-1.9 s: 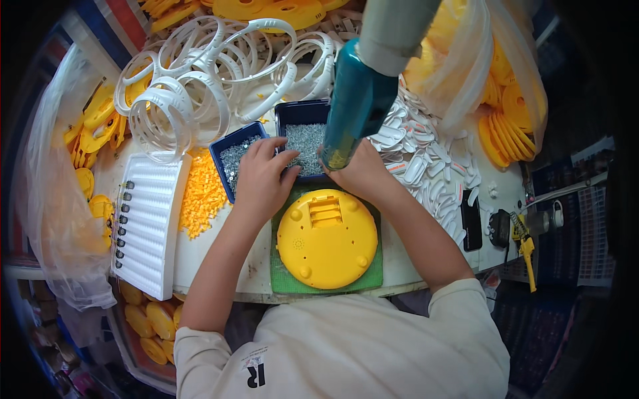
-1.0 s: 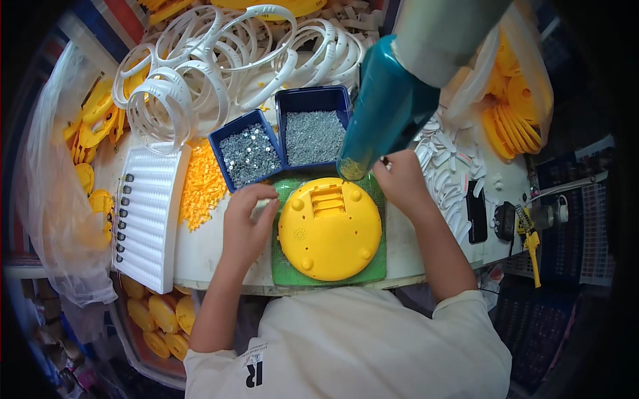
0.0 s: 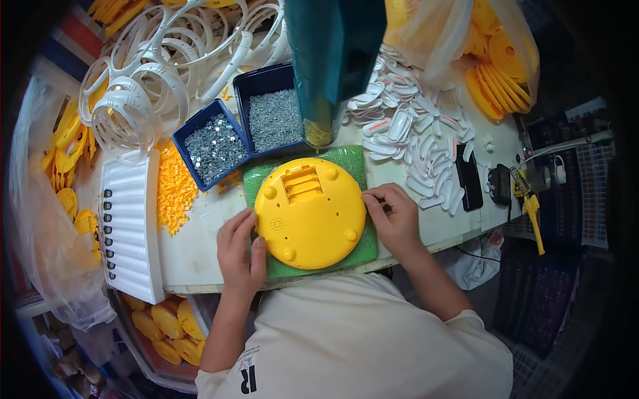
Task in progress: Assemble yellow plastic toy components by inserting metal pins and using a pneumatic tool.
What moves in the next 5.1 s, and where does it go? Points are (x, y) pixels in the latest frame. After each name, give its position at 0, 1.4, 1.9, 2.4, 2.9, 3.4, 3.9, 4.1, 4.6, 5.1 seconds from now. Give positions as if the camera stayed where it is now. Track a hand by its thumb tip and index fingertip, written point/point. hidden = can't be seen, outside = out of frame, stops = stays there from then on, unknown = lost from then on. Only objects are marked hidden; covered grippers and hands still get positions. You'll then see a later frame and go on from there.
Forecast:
round yellow toy with battery compartment: (310, 212) (310, 212) (310, 211) (310, 211) (310, 212) (318, 212) (319, 213) (319, 213) (320, 215) (329, 205)
teal hanging power screwdriver: (330, 58) (330, 58) (330, 58) (330, 58) (330, 58) (367, 63) (398, 144) (385, 164) (406, 184) (328, 243)
left hand: (257, 237)/(253, 215) (260, 235)/(258, 229) (299, 269)/(295, 265) (301, 269)/(293, 250) (296, 264)/(286, 242) (320, 188)/(301, 157) (323, 189)/(302, 158) (323, 191)/(301, 159) (324, 193)/(303, 160) (317, 183)/(307, 155)
right hand: (368, 199)/(367, 196) (295, 118)/(294, 110) (366, 176)/(367, 170) (355, 256)/(356, 250) (364, 231)/(384, 218) (403, 92)/(302, 61) (440, 159)/(335, 132) (417, 179)/(332, 155) (430, 197)/(331, 163) (302, 258)/(268, 236)

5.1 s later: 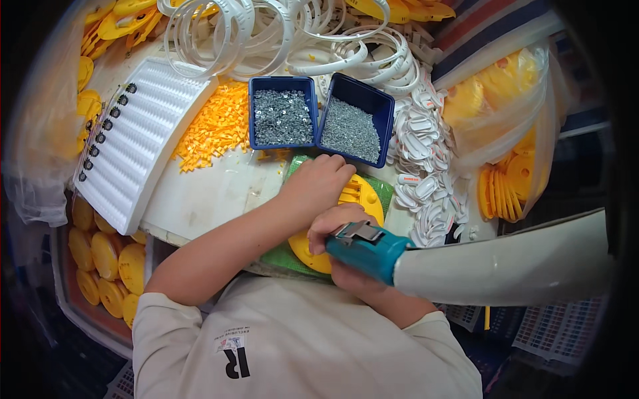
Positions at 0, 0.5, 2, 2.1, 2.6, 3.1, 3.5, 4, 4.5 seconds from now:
teal hanging power screwdriver: (369, 251) (428, 239) (410, 152) (393, 147) (396, 153) (434, 177) (407, 172) (449, 234) (432, 236)
left hand: (346, 198)/(350, 172) (347, 184)/(351, 165) (337, 195)/(332, 160) (337, 193)/(330, 161) (334, 195)/(330, 166) (370, 209)/(359, 185) (362, 206)/(359, 173) (373, 243)/(379, 220) (368, 248)/(375, 223)
right hand: (370, 254)/(316, 222) (455, 255)/(358, 201) (449, 172)/(365, 122) (434, 159)/(355, 125) (426, 163)/(349, 125) (458, 194)/(400, 146) (440, 185)/(379, 151) (475, 259)/(423, 198) (453, 251)/(405, 205)

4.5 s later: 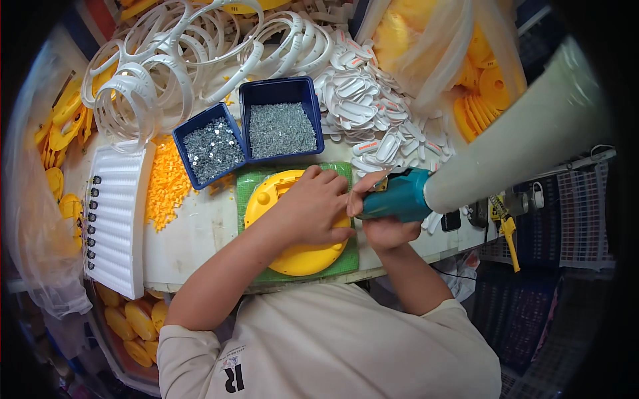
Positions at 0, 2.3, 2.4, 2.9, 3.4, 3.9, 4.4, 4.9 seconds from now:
teal hanging power screwdriver: (399, 199) (463, 184) (458, 186) (450, 187) (470, 166) (433, 168) (417, 168) (418, 167)
left hand: (347, 233)/(345, 205) (321, 183)/(332, 189) (323, 189)/(337, 192) (349, 211)/(356, 211) (320, 167)/(325, 152) (262, 135)/(257, 130) (263, 136)/(259, 132) (334, 205)/(339, 196)
right hand: (422, 210)/(357, 179) (491, 209)/(415, 148) (486, 211)/(409, 150) (476, 211)/(398, 156) (496, 196)/(421, 138) (464, 186)/(387, 146) (452, 184)/(366, 147) (455, 189)/(363, 141)

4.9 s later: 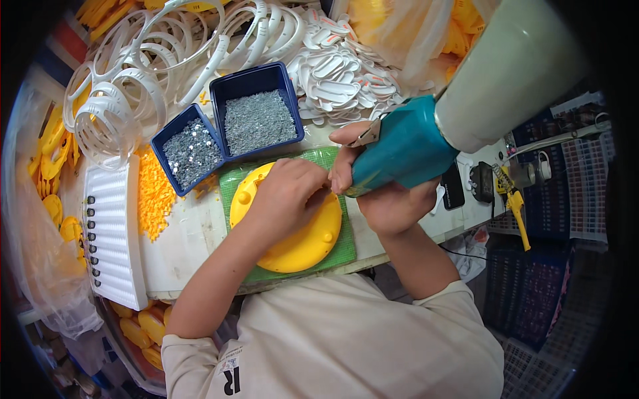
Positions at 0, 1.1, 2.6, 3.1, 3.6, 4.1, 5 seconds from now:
round yellow toy with battery compartment: (287, 217) (286, 216) (288, 211) (285, 214) (281, 212) (283, 215) (261, 214)
teal hanging power screwdriver: (402, 149) (412, 169) (386, 267) (377, 272) (319, 281) (338, 136) (268, 57)
left hand: (323, 195)/(326, 186) (344, 219)/(343, 178) (325, 247)/(328, 215) (294, 272)/(296, 227) (279, 260)/(284, 233) (289, 261)/(288, 229) (260, 240)/(238, 202)
right hand: (449, 172)/(339, 125) (446, 195)/(377, 127) (395, 265)/(330, 244) (423, 275)/(314, 238) (278, 277)/(268, 281) (431, 152)/(267, 109) (288, 198)/(284, 167)

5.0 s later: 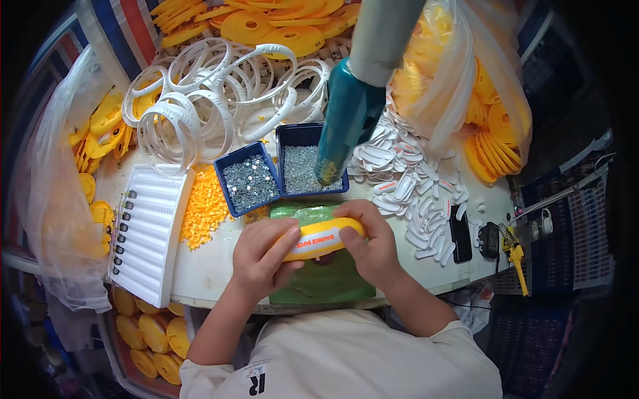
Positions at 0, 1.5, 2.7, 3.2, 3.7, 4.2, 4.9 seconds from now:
round yellow toy with battery compartment: (318, 239) (283, 302) (141, 370) (156, 378) hidden hidden hidden
yellow half shell with wired electronics: hidden hidden hidden hidden hidden (106, 219) (185, 175)
left hand: (308, 263)/(299, 229) (298, 315)/(274, 271) (158, 377)/(151, 381) (158, 349)/(150, 348) (114, 218)/(112, 212) (121, 204)/(120, 207) (167, 228)/(164, 225)
right hand: (336, 233)/(335, 209) (373, 278)/(356, 229) (297, 268)/(280, 253) (297, 266)/(287, 257) (283, 276)/(276, 269) (278, 278)/(273, 274) (297, 245)/(285, 243)

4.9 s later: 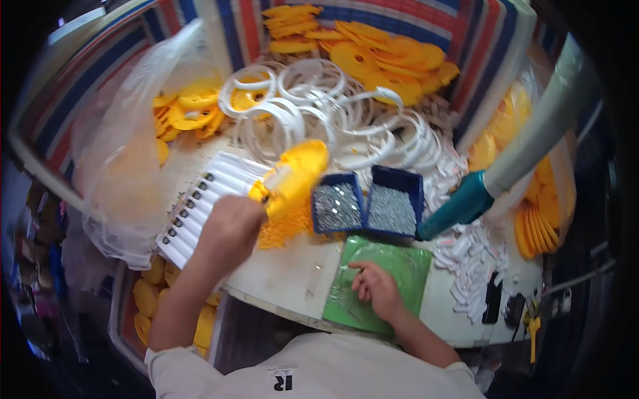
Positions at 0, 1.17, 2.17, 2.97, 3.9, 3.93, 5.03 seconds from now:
yellow half shell with wired electronics: (292, 180) (382, 289) (378, 288) stops
right hand: (363, 272)/(349, 268) (344, 309)/(346, 301) (381, 298)/(383, 287) (349, 302)/(346, 287) (361, 286)/(362, 271) (364, 281)/(365, 266) (391, 290)/(389, 279)

